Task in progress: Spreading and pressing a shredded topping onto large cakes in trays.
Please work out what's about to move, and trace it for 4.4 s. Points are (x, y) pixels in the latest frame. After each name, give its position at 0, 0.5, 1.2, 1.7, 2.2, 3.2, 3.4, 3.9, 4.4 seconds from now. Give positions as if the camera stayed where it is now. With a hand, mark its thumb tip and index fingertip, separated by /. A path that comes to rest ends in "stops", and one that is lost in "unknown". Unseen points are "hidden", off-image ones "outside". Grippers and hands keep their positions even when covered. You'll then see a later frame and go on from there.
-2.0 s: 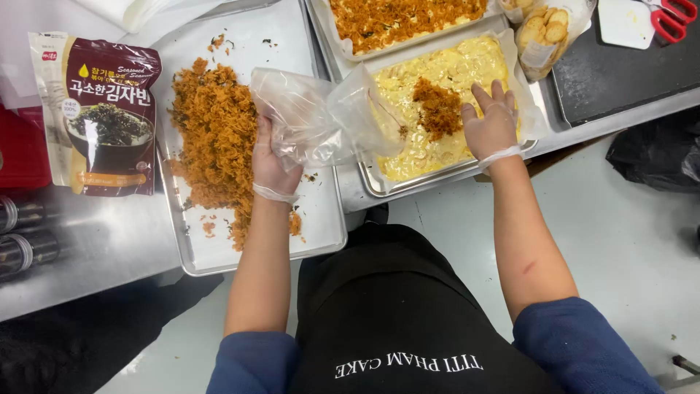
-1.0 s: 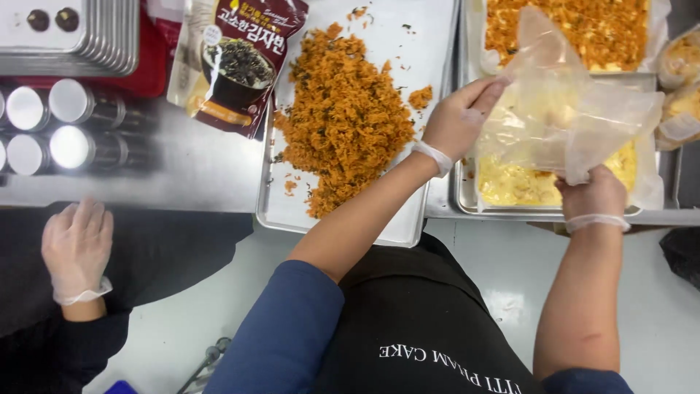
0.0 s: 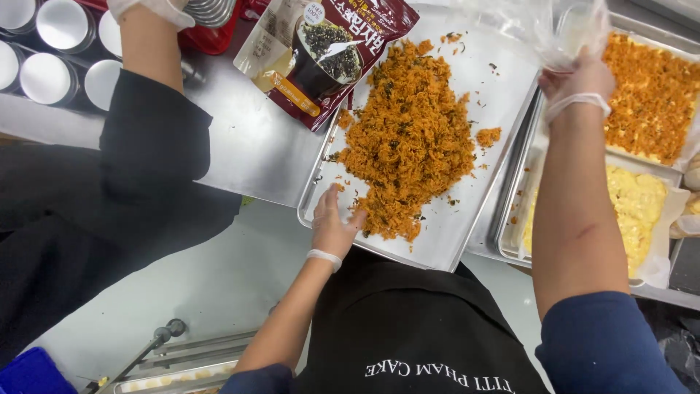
clear plastic bag: (550, 27) (493, 97) stops
handful of orange shredded topping: hidden hidden (447, 149) (496, 184) (569, 219) (566, 231) (574, 230) (580, 231) (580, 231)
left hand: (360, 213)/(335, 185) (423, 170)/(374, 121) (345, 145)/(350, 123) (331, 140)/(330, 134) (554, 254)/(570, 216) (530, 246)/(545, 237) (510, 261)/(527, 258) (401, 231)/(356, 201) (391, 174)/(348, 140)
right hand: (583, 52)/(568, 53) (466, 130)/(476, 127) (443, 159)/(449, 143) (511, 198)/(502, 178) (579, 239)/(585, 208) (570, 285)/(576, 271) (570, 275)/(563, 262) (464, 218)/(470, 182) (428, 167)/(426, 156)

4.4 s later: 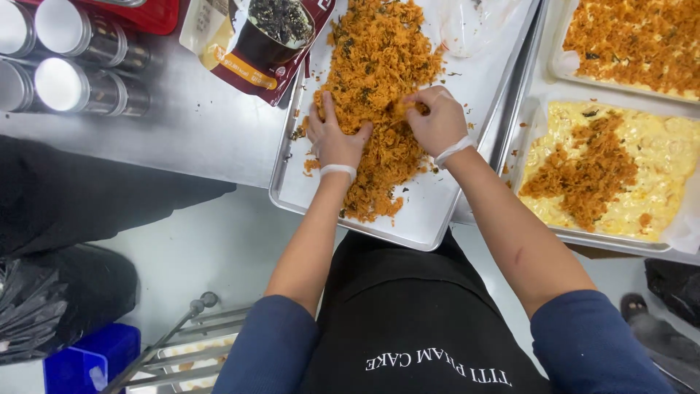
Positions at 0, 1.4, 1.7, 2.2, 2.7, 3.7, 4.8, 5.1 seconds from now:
left hand: (371, 128)/(322, 92) (402, 126)/(384, 116) (396, 128)/(397, 121) (391, 131)/(389, 120) (395, 140)/(392, 129) (401, 121)/(406, 126) (370, 145)/(358, 116) (365, 124)/(366, 109)
right hand: (409, 116)/(407, 105) (400, 133)/(411, 114) (423, 126)/(419, 117) (413, 123)/(413, 111) (403, 143)/(408, 135) (408, 132)/(415, 137) (427, 128)/(428, 109) (405, 139)/(405, 108)

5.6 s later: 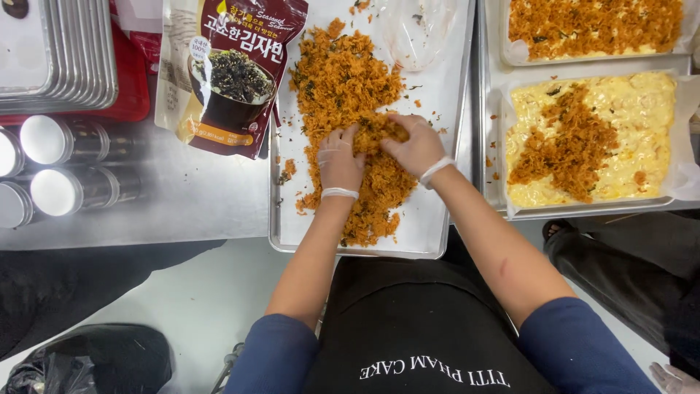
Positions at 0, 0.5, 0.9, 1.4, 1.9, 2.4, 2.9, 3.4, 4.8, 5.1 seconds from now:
handful of orange shredded topping: (374, 134) (376, 153) (438, 155) (549, 127) (540, 119) hidden hidden hidden hidden hidden
left hand: (364, 158)/(350, 124) (387, 168)/(357, 127) (347, 160)/(337, 143) (519, 170)/(518, 142) (521, 195)/(530, 181) (478, 176)/(476, 155) (502, 158)/(493, 155) (541, 141)/(548, 112) unknown
right hand: (390, 137)/(390, 122) (380, 150)/(374, 141) (438, 149)/(426, 143) (552, 136)/(540, 109) (561, 141)/(552, 127) (518, 189)/(522, 165) (566, 179)/(571, 158) (538, 184)/(540, 167) (546, 134)/(541, 122) (514, 156)/(517, 128)

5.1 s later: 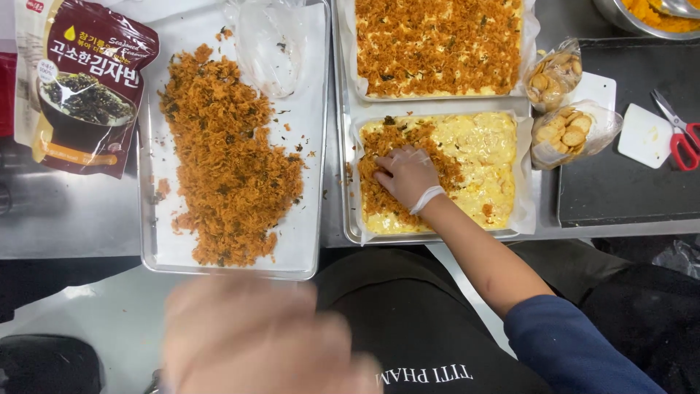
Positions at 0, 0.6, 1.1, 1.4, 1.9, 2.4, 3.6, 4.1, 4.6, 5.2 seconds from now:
left hand: (372, 350)/(348, 355) (397, 150)/(398, 127) (429, 152)/(433, 141) (427, 145)/(432, 120) (397, 194)/(405, 183) (369, 224)/(377, 214) (421, 170)/(420, 137) (456, 142)/(458, 134) (412, 207)/(414, 178) (455, 220)/(450, 209)
right hand: (373, 178)/(377, 152) (474, 139)/(479, 135) (470, 143)/(475, 137) (437, 139)/(434, 129) (409, 213)/(417, 182) (463, 207)/(460, 192) (469, 156)/(484, 137) (459, 168)/(465, 159) (450, 209)/(462, 197) (479, 213)/(483, 210)

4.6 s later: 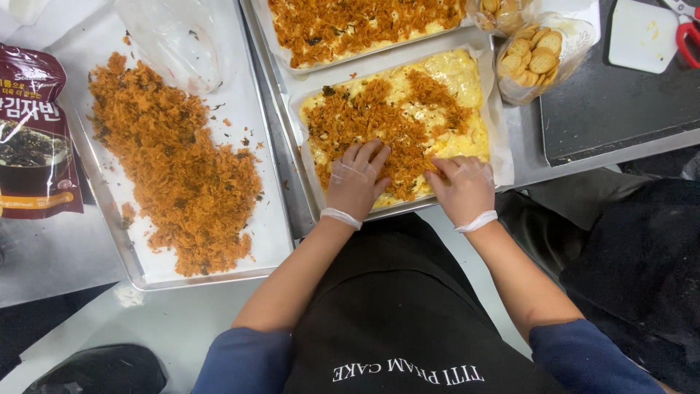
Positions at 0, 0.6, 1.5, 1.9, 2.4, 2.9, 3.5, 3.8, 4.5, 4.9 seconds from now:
left hand: (389, 179)/(385, 148) (439, 183)/(433, 172) (374, 178)/(368, 156) (372, 175)/(368, 169) (329, 132)/(316, 101) (332, 134)/(331, 122) (323, 129)/(320, 125) (312, 111)/(310, 102) (342, 169)/(342, 159) (337, 219)/(342, 199)
right hand: (428, 176)/(439, 159) (463, 171)/(468, 166) (391, 167)/(396, 148) (464, 147)/(466, 136) (372, 98)/(377, 90) (366, 136)/(359, 106) (348, 131)/(352, 107) (394, 102)/(398, 99) (428, 133)/(427, 125) (353, 222)/(365, 210)

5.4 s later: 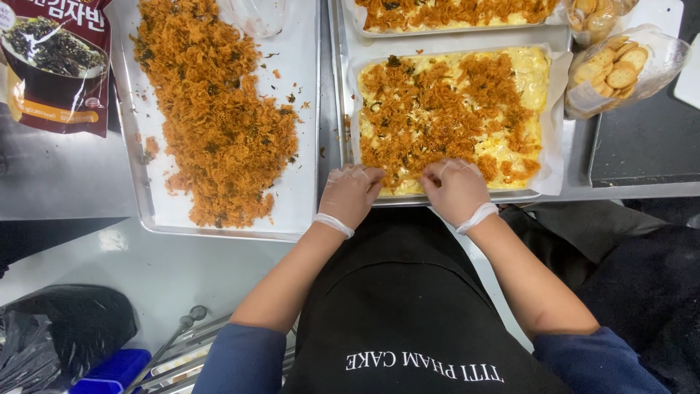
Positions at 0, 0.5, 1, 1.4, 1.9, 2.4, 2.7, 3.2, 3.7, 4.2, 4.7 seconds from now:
left hand: (381, 184)/(381, 177) (372, 168)/(366, 159) (367, 134)/(361, 118) (397, 143)/(395, 122) (404, 139)/(401, 135) (417, 149)/(411, 138) (412, 144)/(409, 140) (403, 114)/(399, 111) (393, 87)/(390, 62) (463, 93)/(469, 69) (499, 77)/(514, 66)
right hand: (421, 180)/(425, 176) (396, 169)/(401, 160) (384, 98)/(379, 86) (409, 144)/(415, 134) (412, 142)/(410, 127) (427, 145)/(426, 137) (436, 126)/(439, 126) (429, 112)/(432, 114) (430, 76)/(438, 67) (507, 85)/(517, 70) (523, 76)/(537, 50)

